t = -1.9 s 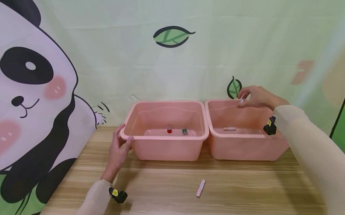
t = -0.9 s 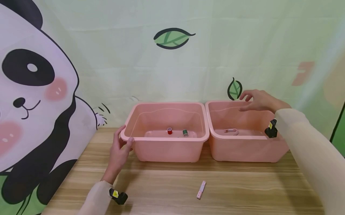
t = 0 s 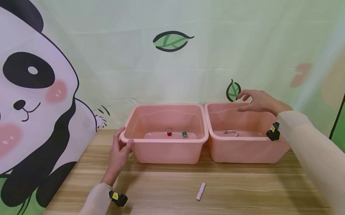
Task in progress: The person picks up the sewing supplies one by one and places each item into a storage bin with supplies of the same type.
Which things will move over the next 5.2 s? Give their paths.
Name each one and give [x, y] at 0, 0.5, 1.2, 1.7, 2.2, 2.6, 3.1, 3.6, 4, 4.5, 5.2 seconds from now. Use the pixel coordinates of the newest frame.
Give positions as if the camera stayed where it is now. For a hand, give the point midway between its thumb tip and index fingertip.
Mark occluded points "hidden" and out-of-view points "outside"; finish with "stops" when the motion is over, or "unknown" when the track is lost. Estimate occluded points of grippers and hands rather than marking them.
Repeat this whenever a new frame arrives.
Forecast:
right hand: [229, 105] [228, 105] [225, 114] [220, 126] [214, 142] [209, 153] [203, 163] [197, 175] [197, 180] [198, 182] [200, 184]

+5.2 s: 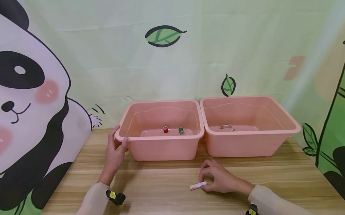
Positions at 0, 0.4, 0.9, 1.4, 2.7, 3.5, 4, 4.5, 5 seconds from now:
white and pink tailor's chalk stick: [198, 186] [198, 186] [199, 184] [200, 178] [202, 165] [206, 143] [210, 130] [218, 114] [226, 104]
right hand: [197, 180] [197, 180] [198, 178] [199, 173] [201, 161] [205, 140] [209, 128] [217, 114] [222, 105]

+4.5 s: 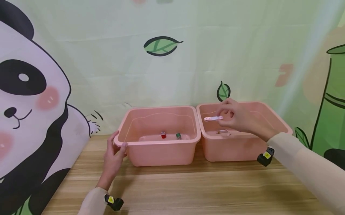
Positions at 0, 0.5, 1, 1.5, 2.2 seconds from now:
white and pink tailor's chalk stick: [213, 118] [221, 109] [227, 105] [231, 105] [233, 105]
right hand: [213, 118] [218, 109] [223, 106] [226, 107] [228, 107]

